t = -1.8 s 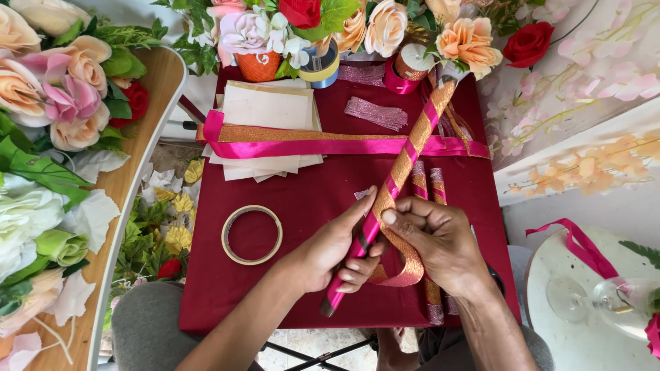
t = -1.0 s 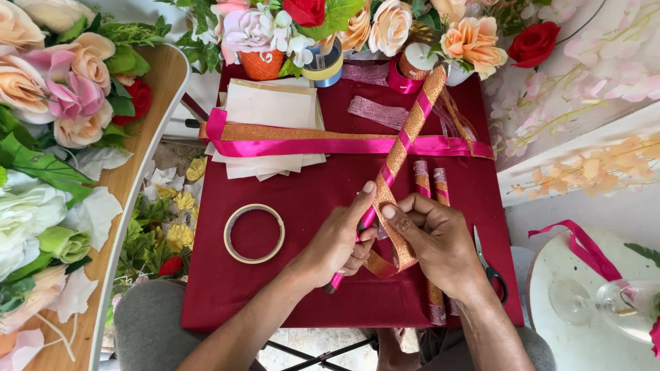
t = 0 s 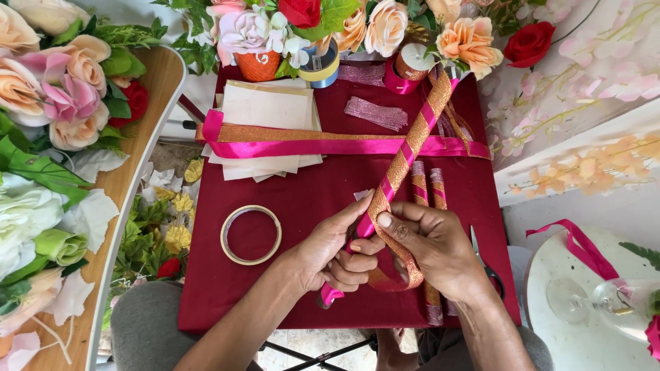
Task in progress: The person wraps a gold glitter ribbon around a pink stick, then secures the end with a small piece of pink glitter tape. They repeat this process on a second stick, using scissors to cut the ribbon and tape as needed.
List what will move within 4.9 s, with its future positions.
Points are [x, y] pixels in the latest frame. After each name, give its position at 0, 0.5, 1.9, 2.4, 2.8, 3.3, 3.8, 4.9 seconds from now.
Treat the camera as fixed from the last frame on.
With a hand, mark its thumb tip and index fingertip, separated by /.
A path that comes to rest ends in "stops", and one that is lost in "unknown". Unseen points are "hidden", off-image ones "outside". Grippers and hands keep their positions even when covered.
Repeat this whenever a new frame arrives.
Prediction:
pink ribbon-wrapped stick: [389, 187] [397, 181] [391, 179] [398, 177] [399, 172] [388, 166] [398, 169] [404, 161]
left hand: [366, 191]/[355, 246] [378, 191]/[379, 250] [368, 189]/[357, 246] [370, 185]/[376, 246] [379, 192]/[371, 248] [367, 179]/[360, 236] [368, 188]/[356, 242] [374, 188]/[369, 243]
right hand: [382, 219]/[372, 223] [390, 210]/[383, 218] [382, 222]/[379, 210] [387, 209]/[381, 217] [384, 210]/[378, 215] [380, 213]/[379, 223] [381, 217]/[374, 217] [378, 207]/[373, 208]

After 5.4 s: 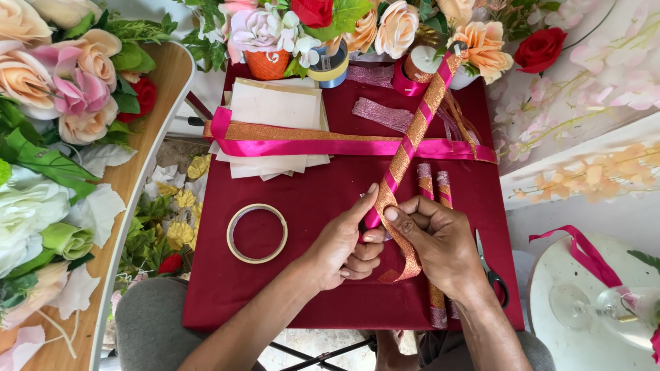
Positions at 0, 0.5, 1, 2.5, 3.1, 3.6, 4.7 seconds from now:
pink ribbon-wrapped stick: [401, 163] [413, 161] [419, 156] [414, 147] [430, 149] [424, 146] [422, 146]
left hand: [375, 181]/[367, 235] [375, 190]/[362, 242] [377, 185]/[384, 245] [372, 184]/[362, 237] [378, 187]/[383, 247] [378, 195]/[378, 246] [376, 188]/[362, 244]
right hand: [388, 211]/[388, 223] [392, 220]/[385, 221] [392, 212]/[385, 217] [388, 220]/[386, 224] [391, 211]/[386, 212] [390, 215]/[384, 216] [384, 225]/[376, 227]

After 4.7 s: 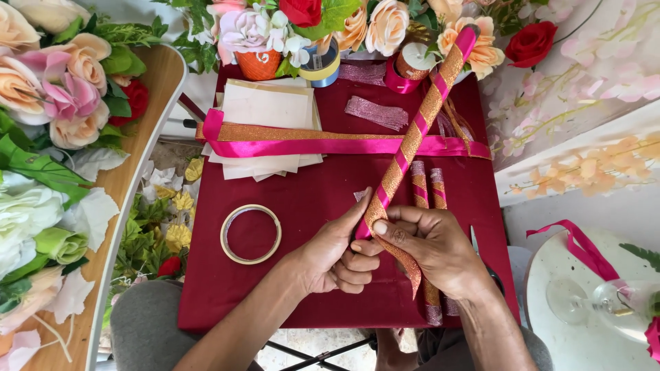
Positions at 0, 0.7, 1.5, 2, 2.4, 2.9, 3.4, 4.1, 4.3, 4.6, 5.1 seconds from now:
pink ribbon-wrapped stick: [411, 143] [378, 158] [296, 143] [300, 153] [295, 158] [301, 172] [296, 179] [297, 184] stops
gold glitter ribbon: [391, 247] [389, 267] [374, 190] [410, 190] [405, 191] [417, 189] stops
left hand: [367, 187]/[354, 243] [375, 229]/[364, 227] [352, 185]/[353, 191] [369, 193]/[366, 198] [370, 195]/[370, 192] [359, 179]/[365, 210] [362, 190]/[368, 203] [368, 188]/[367, 188] [369, 191]/[367, 189] [368, 192]/[371, 191] [372, 195]/[363, 190]
right hand: [375, 224]/[368, 226] [365, 244]/[361, 248] [391, 202]/[362, 219] [405, 201]/[404, 218] [399, 193]/[402, 213] [401, 202]/[406, 227] [395, 193]/[400, 225] [388, 198]/[392, 216] [390, 195]/[394, 219] [391, 200]/[392, 214] [392, 199]/[396, 221]

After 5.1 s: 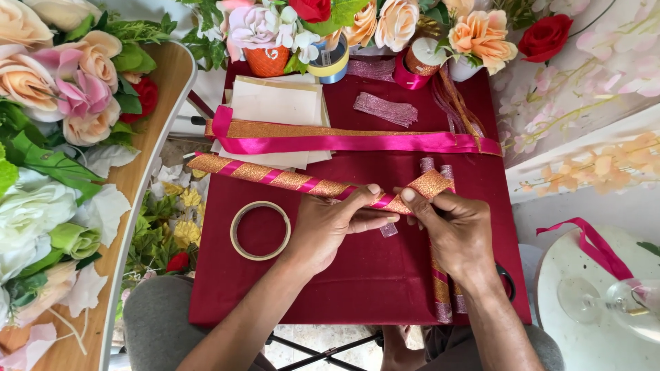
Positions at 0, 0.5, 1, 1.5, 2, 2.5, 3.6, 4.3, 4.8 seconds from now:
pink ribbon-wrapped stick: [305, 184] [307, 189] [304, 189] [307, 194] [299, 191] [297, 188] [296, 185] [292, 191] [280, 191]
gold glitter ribbon: [424, 187] [427, 184] [425, 187] [428, 187] [422, 189] [409, 201] [413, 196] [419, 194] [374, 201]
left hand: [383, 192]/[374, 187] [388, 195]/[385, 188] [388, 200]/[385, 197] [385, 193]/[387, 189] [388, 195]/[386, 196] [388, 200]/[382, 198] [390, 196]/[389, 198] [391, 205]/[390, 186] [401, 220]/[391, 196]
right hand: [403, 197]/[407, 218] [408, 196]/[405, 202] [402, 194]/[402, 216] [404, 193]/[407, 209] [400, 189]/[397, 211] [410, 189]/[399, 190] [403, 194]/[400, 216] [408, 199]/[400, 196] [404, 206]/[394, 191]

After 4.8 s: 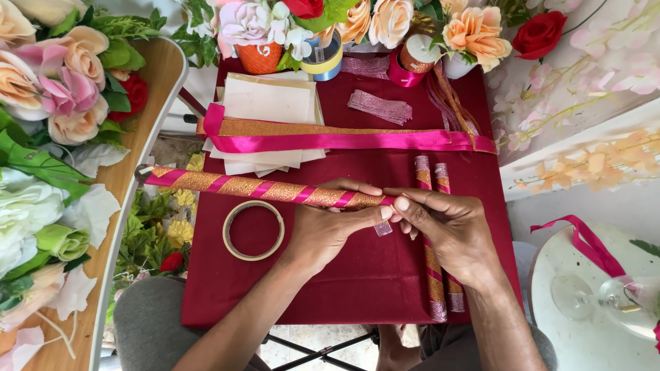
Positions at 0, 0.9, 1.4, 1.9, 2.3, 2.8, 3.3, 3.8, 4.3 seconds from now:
pink ribbon-wrapped stick: [273, 191] [275, 197] [275, 200] [276, 202] [269, 201] [296, 211] [307, 218] [308, 219] [277, 214]
gold glitter ribbon: [369, 200] [371, 201] [366, 202] [366, 201] [362, 199] [360, 210] [367, 223] [369, 225] [388, 234]
small piece of clear adhesive tape: hidden hidden hidden hidden hidden outside outside outside [568, 351]
left hand: [396, 219]/[386, 195] [395, 222]/[388, 192] [391, 217]/[383, 195] [390, 216]/[379, 192] [383, 209]/[371, 190] [380, 217]/[375, 202] [391, 225]/[380, 213] [394, 230]/[382, 218] [408, 250]/[403, 229]
right hand: [399, 205]/[389, 190] [406, 201]/[394, 193] [404, 210]/[394, 191] [406, 209]/[396, 189] [445, 221]/[434, 197] outside outside outside [584, 353]/[579, 352]

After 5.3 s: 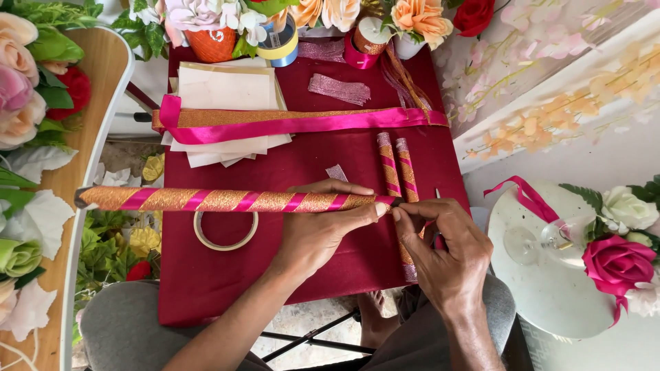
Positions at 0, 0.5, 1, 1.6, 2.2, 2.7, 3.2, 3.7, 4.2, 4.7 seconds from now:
pink ribbon-wrapped stick: [245, 201] [224, 209] [239, 233] [260, 236] [283, 248] [340, 184] [347, 181] [353, 181] [328, 203] [262, 253]
gold glitter ribbon: [359, 202] [350, 196] [341, 169] [277, 152] [321, 158] [347, 172] [349, 175] [352, 179] [344, 190] [343, 193]
small piece of pink glitter tape: [337, 174] [337, 174] [337, 174] [336, 180] [355, 176] [373, 195] [372, 198] [382, 210] [375, 203] [361, 193]
small piece of clear adhesive tape: [395, 205] [386, 197] hidden hidden [333, 137] [361, 170] [363, 175] [364, 179] hidden hidden
left hand: [378, 213]/[370, 198] [375, 206]/[362, 186] [309, 147]/[361, 194] [271, 126]/[312, 144] [318, 146]/[334, 181] [344, 176]/[359, 207] [348, 177]/[343, 220] [350, 179]/[349, 218] [368, 187]/[333, 225] [356, 193]/[323, 230]
right hand: [397, 213]/[405, 212] [399, 190]/[380, 185] [378, 147]/[365, 143] [330, 180]/[344, 170] [354, 183]/[355, 169] [375, 192]/[379, 175] [374, 192]/[378, 185] [374, 198]/[378, 189] [368, 191]/[377, 190] [393, 190]/[394, 181]

